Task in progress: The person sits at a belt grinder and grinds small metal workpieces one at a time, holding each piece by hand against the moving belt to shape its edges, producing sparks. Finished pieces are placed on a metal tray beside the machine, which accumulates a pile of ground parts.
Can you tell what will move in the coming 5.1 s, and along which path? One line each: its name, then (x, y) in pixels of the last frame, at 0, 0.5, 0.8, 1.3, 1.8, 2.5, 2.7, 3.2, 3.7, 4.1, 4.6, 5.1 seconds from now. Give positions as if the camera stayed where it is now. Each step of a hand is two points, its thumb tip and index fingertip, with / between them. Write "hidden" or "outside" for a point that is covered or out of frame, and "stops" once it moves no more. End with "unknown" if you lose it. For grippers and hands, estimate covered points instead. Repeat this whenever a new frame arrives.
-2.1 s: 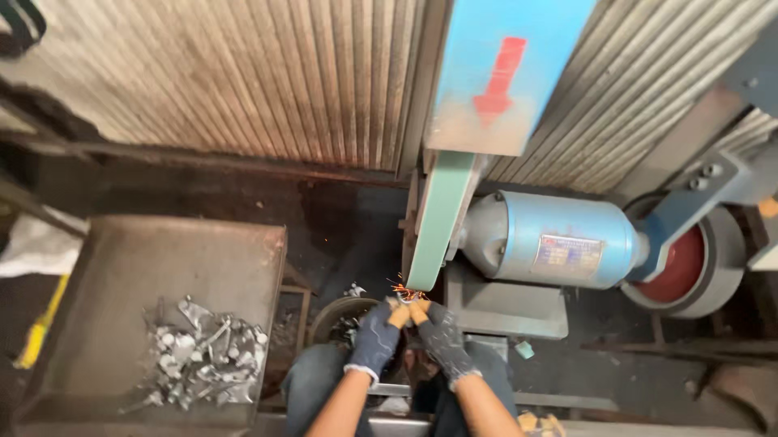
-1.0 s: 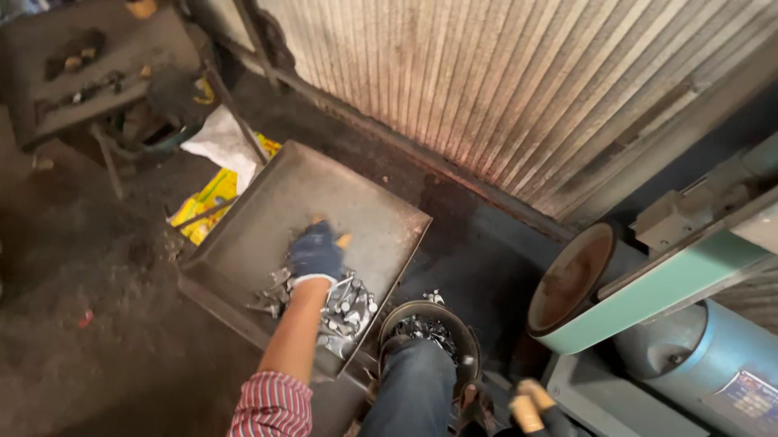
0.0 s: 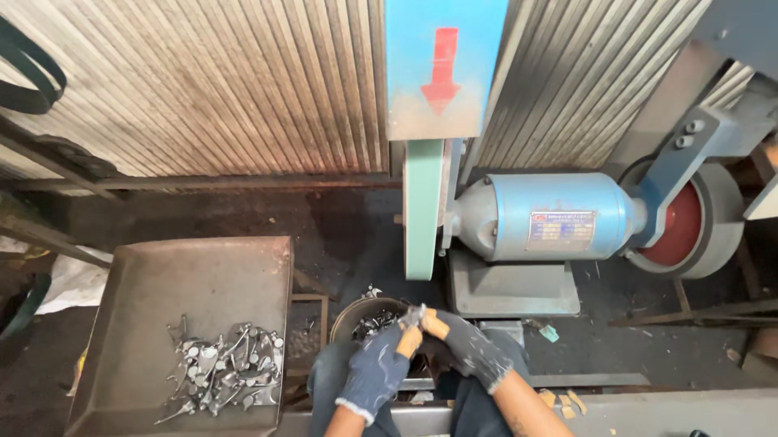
small metal workpiece: (413, 316) (407, 302) (418, 287) (423, 288) (430, 312) (423, 291) (421, 291) (430, 291) (421, 289) (434, 289) (438, 289) (433, 317)
left hand: (417, 334)/(416, 333) (421, 308)/(421, 299) (419, 291)/(422, 289) (431, 282)/(433, 282) (442, 317)/(426, 294) (419, 294)/(417, 289) (424, 299)/(420, 294) (416, 294)/(430, 292) (420, 288)/(416, 284) (430, 285)/(427, 283) (442, 295)/(438, 293) (442, 347)/(434, 322)
right hand: (424, 315)/(406, 322) (418, 299)/(408, 303) (424, 289)/(429, 294) (431, 289)/(422, 293) (445, 308)/(450, 294) (426, 294)/(430, 300) (425, 285)/(415, 292) (426, 296)/(431, 296) (424, 293)/(421, 296) (440, 286)/(432, 289) (447, 293)/(436, 297) (432, 334)/(431, 316)

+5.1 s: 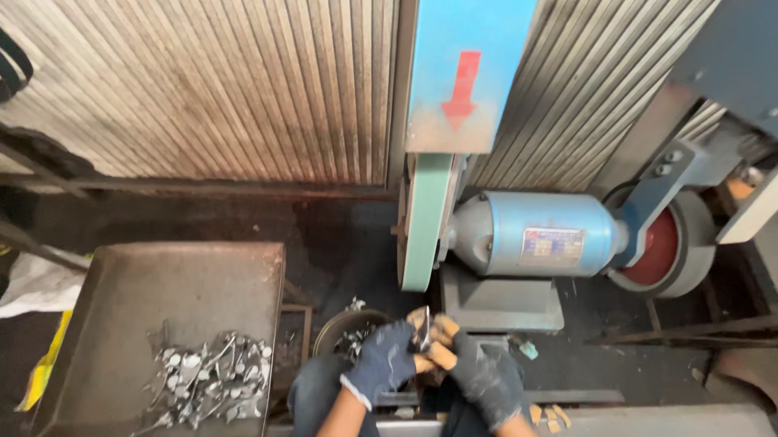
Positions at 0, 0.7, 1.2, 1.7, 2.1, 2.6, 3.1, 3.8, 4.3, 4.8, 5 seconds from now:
small metal workpiece: (424, 329) (418, 308) (418, 355) (416, 315) (414, 317) (417, 331) (414, 300) (444, 293) hidden hidden hidden
left hand: (432, 360)/(424, 335) (427, 317)/(433, 302) (432, 380)/(410, 339) (415, 310)/(425, 301) (420, 314)/(425, 299) (426, 350)/(426, 326) (414, 303)/(410, 309) (440, 312)/(426, 303) (165, 305)/(161, 302) (251, 291)/(226, 283) (247, 280)/(244, 280)
right hand: (424, 346)/(422, 328) (410, 311)/(401, 302) (423, 359)/(398, 351) (402, 303)/(398, 294) (414, 299)/(398, 305) (428, 333)/(413, 326) (414, 299)/(409, 303) (441, 299)/(444, 279) (369, 360)/(368, 339) (382, 378)/(381, 357) (376, 374)/(374, 353)

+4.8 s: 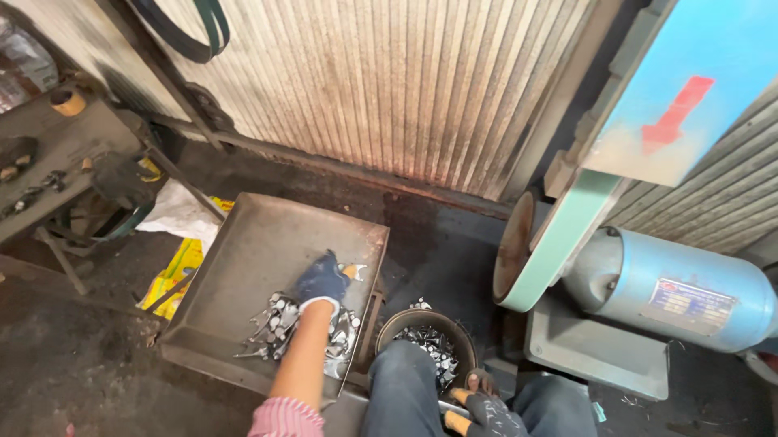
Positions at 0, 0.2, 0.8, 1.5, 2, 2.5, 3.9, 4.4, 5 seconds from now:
small metal workpiece: (355, 272) (360, 268) (484, 369) (485, 321) (505, 321) (533, 328) (514, 327) (499, 319) (515, 325)
left hand: (352, 265)/(332, 252) (351, 254)/(347, 253) (478, 375)/(471, 353) (492, 325)/(488, 321) (511, 320)/(507, 321) (530, 342)/(529, 336) (503, 324)/(509, 321) (505, 319)/(501, 315) (518, 324)/(509, 320)
right hand: (451, 384)/(453, 364) (446, 379)/(447, 359) (494, 355)/(481, 350) (495, 314)/(480, 317) (514, 319)/(503, 319) (544, 336)/(543, 323) (506, 329)/(500, 334) (504, 324)/(495, 326) (524, 325)/(513, 324)

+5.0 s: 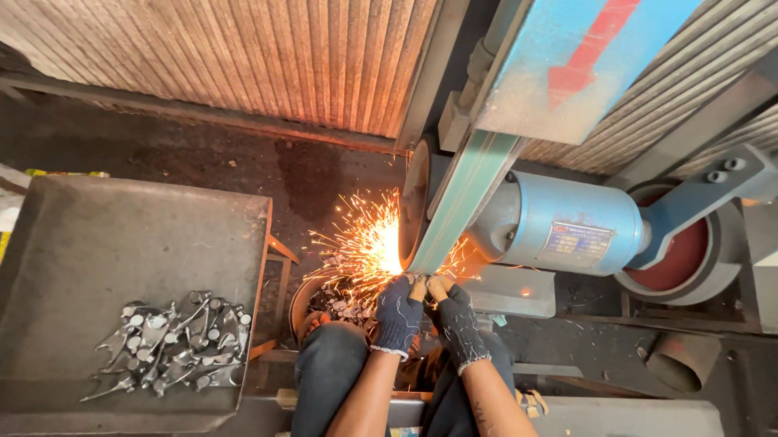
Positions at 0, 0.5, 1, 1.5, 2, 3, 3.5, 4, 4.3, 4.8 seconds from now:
small metal workpiece: (423, 277) (431, 280) (417, 304) (413, 303) (408, 320) (410, 305) (412, 310) (415, 273) (438, 274) hidden
left hand: (425, 276)/(417, 272) (433, 300)/(429, 298) (427, 326)/(426, 306) (413, 270)/(423, 271) (405, 347)/(399, 316) (412, 279)/(425, 277) (419, 326)/(424, 312) (414, 275)/(410, 278) (451, 285)/(449, 281) (227, 294)/(221, 285)
right hand: (432, 276)/(421, 276) (435, 287)/(424, 290) (422, 331)/(420, 290) (417, 285)/(404, 281) (408, 342)/(406, 315) (396, 304)/(394, 288) (415, 329)/(408, 309) (419, 276)/(407, 280) (447, 264)/(437, 272) (429, 310)/(428, 296)

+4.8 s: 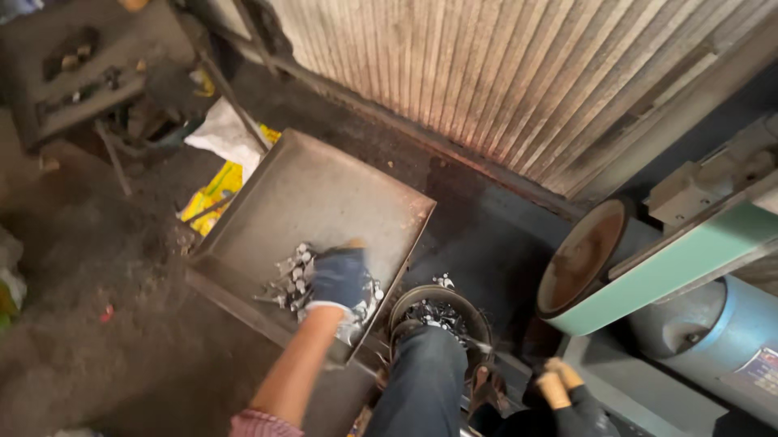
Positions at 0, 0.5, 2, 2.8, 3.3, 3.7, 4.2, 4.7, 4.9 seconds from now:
small metal workpiece: hidden (440, 309) (554, 340) (530, 324) (529, 330) (543, 334) (536, 328) (553, 339) (558, 341)
left hand: (370, 270)/(368, 260) (435, 322)/(444, 309) (558, 337)/(549, 336) (529, 335)/(524, 327) (535, 344)/(521, 335) (521, 331)/(538, 341) (542, 326)/(537, 327) (560, 335)/(547, 332) (562, 340)/(548, 336)
right hand: (545, 377)/(548, 362) (475, 385)/(480, 361) (563, 342)/(544, 345) (531, 325)/(520, 322) (543, 331)/(524, 325) (538, 337)/(540, 336) (543, 335)/(531, 330) (562, 340)/(547, 335) (565, 343)/(550, 339)

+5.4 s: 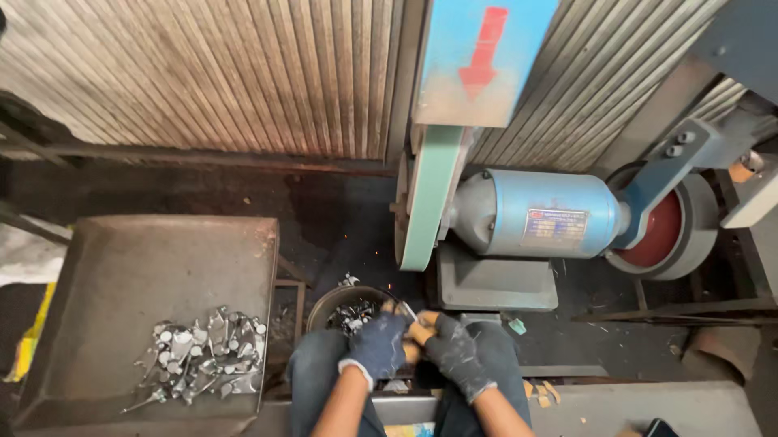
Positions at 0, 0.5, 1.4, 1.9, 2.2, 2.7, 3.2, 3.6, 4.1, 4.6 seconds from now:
small metal workpiece: (408, 313) (411, 293) (419, 332) (411, 291) (409, 300) (413, 311) (414, 278) (434, 271) hidden hidden
left hand: (415, 333)/(409, 313) (409, 277)/(421, 279) (432, 357)/(407, 307) (409, 278)/(421, 289) (409, 281)/(424, 289) (421, 333)/(425, 314) (410, 284)/(406, 284) (439, 280)/(444, 279) (228, 321)/(205, 308) (359, 329)/(362, 316)
right hand: (410, 326)/(409, 321) (401, 302)/(398, 286) (422, 329)/(400, 326) (400, 312)/(401, 287) (401, 321)/(402, 296) (419, 313)/(409, 312) (415, 283)/(408, 287) (422, 278)/(417, 272) (403, 333)/(404, 316) (391, 326)/(379, 320)

